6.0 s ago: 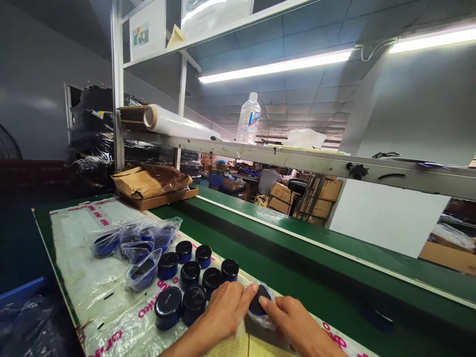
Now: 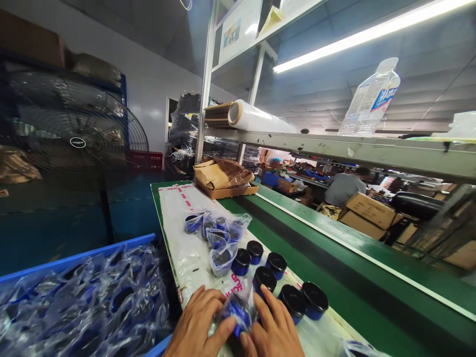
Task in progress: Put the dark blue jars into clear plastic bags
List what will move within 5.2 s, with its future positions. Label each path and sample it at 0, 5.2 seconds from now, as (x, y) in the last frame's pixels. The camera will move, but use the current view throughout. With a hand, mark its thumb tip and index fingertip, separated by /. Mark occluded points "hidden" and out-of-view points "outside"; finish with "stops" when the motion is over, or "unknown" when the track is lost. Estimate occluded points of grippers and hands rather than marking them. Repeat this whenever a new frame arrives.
right hand: (242, 330)/(248, 336) outside

